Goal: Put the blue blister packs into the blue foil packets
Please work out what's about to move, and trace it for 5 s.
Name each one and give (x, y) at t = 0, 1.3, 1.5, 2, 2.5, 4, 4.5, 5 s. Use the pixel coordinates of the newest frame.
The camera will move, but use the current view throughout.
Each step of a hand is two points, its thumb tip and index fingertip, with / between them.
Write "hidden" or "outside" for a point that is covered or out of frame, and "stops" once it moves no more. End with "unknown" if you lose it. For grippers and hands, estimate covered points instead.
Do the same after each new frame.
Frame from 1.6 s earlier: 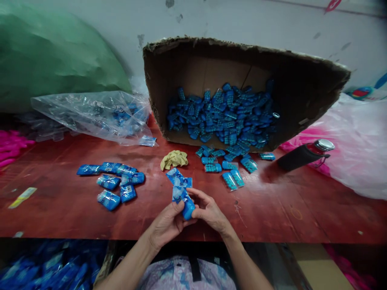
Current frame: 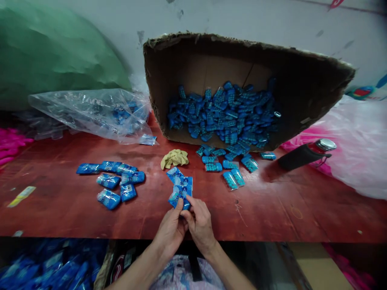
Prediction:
blue foil packet: (180, 201) (118, 198) stops
blue foil packet: hidden (178, 191) (180, 187) (182, 192) (180, 190) (178, 198) (178, 198) (179, 202)
blue blister pack: (230, 180) (230, 180) (230, 180) (230, 180) (230, 180) (197, 196) (192, 200) (184, 211)
left hand: (184, 200)/(188, 203) (180, 192)/(177, 189) (179, 189)/(174, 184) (183, 192)/(183, 197) (185, 190)/(182, 195) (174, 198)/(176, 206) (172, 196)/(174, 198) (177, 199)/(180, 199)
right hand: (183, 213)/(184, 197) (189, 192)/(186, 193) (191, 192)/(188, 194) (189, 192)/(186, 187) (188, 189)/(185, 195) (201, 188)/(200, 184) (195, 204)/(196, 193) (187, 213)/(185, 201)

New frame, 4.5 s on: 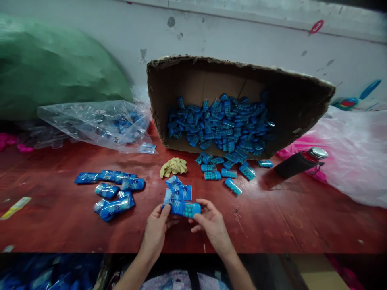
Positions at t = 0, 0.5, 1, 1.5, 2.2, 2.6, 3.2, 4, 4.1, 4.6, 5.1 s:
blue foil packet: (177, 208) (177, 211) (181, 209) (180, 208) (180, 207) (108, 190) (89, 199) stops
blue blister pack: (191, 209) (183, 221) hidden hidden hidden hidden hidden hidden hidden hidden hidden
left hand: (171, 205)/(173, 207) (176, 208)/(179, 208) (180, 209)/(186, 209) (184, 209)/(189, 207) (183, 212)/(188, 208) (122, 195)/(101, 184) (174, 170)/(169, 160) (169, 201)/(165, 197) (168, 202)/(166, 201) (173, 200)/(165, 197) (172, 197)/(165, 193)
right hand: (194, 214)/(195, 202) (186, 223)/(184, 210) (187, 221)/(184, 200) (190, 216)/(189, 196) (184, 221)/(184, 200) (180, 183)/(182, 168) (179, 185)/(180, 174) (182, 201)/(178, 200) (183, 200)/(179, 198) (184, 201)/(181, 200) (183, 199)/(180, 196)

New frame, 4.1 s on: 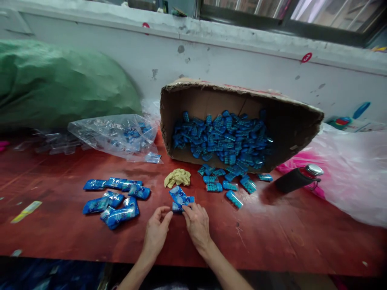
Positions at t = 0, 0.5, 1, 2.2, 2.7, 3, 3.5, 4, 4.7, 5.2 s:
blue blister pack: (214, 187) (214, 187) (214, 187) (214, 187) (214, 187) (214, 187) (213, 186) (213, 204) stops
blue blister pack: hidden hidden hidden hidden hidden hidden hidden (210, 180) (211, 190) (211, 190)
blue blister pack: (235, 199) (235, 199) (235, 199) (235, 199) (235, 199) (235, 199) (235, 199) (235, 199) (238, 206) (239, 206)
blue blister pack: (248, 184) (248, 184) (248, 184) (248, 184) (248, 184) (248, 184) (248, 184) (244, 180) (237, 186) (233, 185)
blue blister pack: (265, 177) (265, 177) (265, 177) (265, 177) (265, 177) (265, 177) (265, 177) (265, 177) (249, 186) (244, 186)
left hand: (173, 212)/(170, 211) (177, 210)/(169, 207) (176, 207)/(169, 203) (168, 204)/(167, 208) (175, 203)/(173, 198) (174, 191)/(168, 179) (173, 186)/(170, 175) (212, 174)/(206, 166) (208, 202)/(208, 191) (169, 217)/(168, 208)
right hand: (186, 211)/(182, 208) (187, 212)/(184, 211) (186, 209)/(183, 207) (193, 200)/(194, 191) (189, 203)/(182, 197) (185, 193)/(185, 185) (217, 181)/(217, 174) (248, 180)/(244, 174) (244, 189)/(242, 183) (185, 208)/(183, 208)

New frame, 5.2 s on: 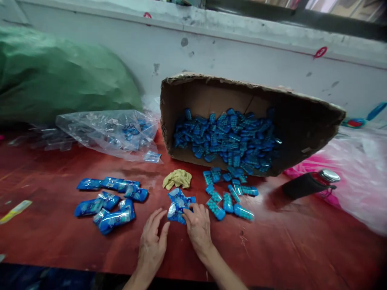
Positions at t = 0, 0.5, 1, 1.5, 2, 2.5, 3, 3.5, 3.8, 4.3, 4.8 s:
blue foil packet: (176, 213) (169, 218) (172, 219) (178, 214) (180, 214) (177, 217) (177, 217) (177, 217) (177, 218) (177, 219) (178, 221)
blue blister pack: (216, 209) (216, 209) (216, 209) (216, 209) (216, 209) (209, 208) (196, 215) (198, 218) (201, 221) (191, 224) (192, 223)
left hand: (167, 224)/(167, 213) (176, 221)/(177, 221) (177, 218)/(177, 217) (184, 215)/(182, 213) (178, 214)/(175, 219) (173, 218)/(174, 225) (172, 218)/(175, 222) (169, 215)/(170, 221) stops
right hand: (185, 214)/(182, 213) (184, 223)/(179, 215) (181, 217)/(183, 227) (182, 215)/(184, 220) (193, 208)/(190, 222) (207, 212)/(204, 203) (202, 212)/(203, 201) (199, 224)/(195, 208) (200, 224)/(201, 208) (192, 226)/(189, 214) (195, 229)/(190, 216)

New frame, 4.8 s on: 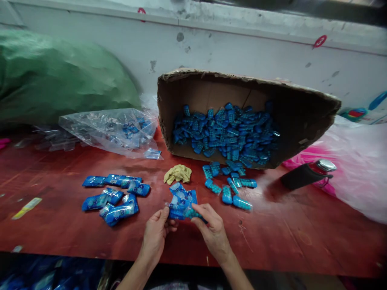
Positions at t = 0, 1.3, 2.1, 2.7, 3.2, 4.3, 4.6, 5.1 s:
blue foil packet: (178, 211) (180, 211) (184, 211) (184, 212) (184, 214) (183, 212) (183, 215) (186, 218)
blue blister pack: (192, 213) (190, 221) hidden hidden hidden hidden hidden hidden
left hand: (171, 208)/(172, 214) (181, 210)/(182, 210) (188, 215)/(191, 212) (185, 211)/(190, 211) (187, 215)/(192, 212) unknown
right hand: (194, 218)/(190, 206) (187, 222)/(185, 214) (192, 223)/(191, 202) (191, 221)/(190, 212) (192, 225)/(190, 206) (188, 223)/(188, 215) (187, 231)/(188, 217) (189, 234)/(188, 211)

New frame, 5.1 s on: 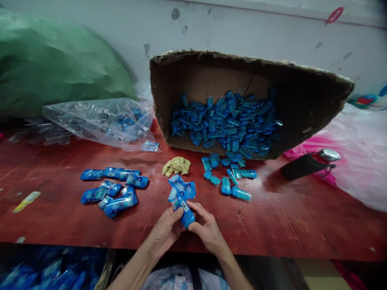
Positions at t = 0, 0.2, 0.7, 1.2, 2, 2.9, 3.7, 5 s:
blue foil packet: (183, 210) (183, 209) (179, 207) (121, 187) stops
blue blister pack: (212, 177) (212, 177) (212, 177) (212, 177) (212, 177) (212, 177) (212, 177) (203, 189)
left hand: (184, 208)/(188, 207) (185, 207)/(188, 209) (184, 209)/(188, 209) (110, 189)/(88, 180) (163, 186)/(160, 176) (178, 200)/(178, 206) (177, 198)/(178, 201) (174, 198)/(175, 206)
right hand: (187, 225)/(186, 203) (186, 222)/(185, 203) (188, 215)/(186, 199) (192, 192)/(190, 182) (184, 196)/(182, 194) (187, 190)/(184, 194) (183, 201)/(186, 210) (205, 187)/(206, 176)

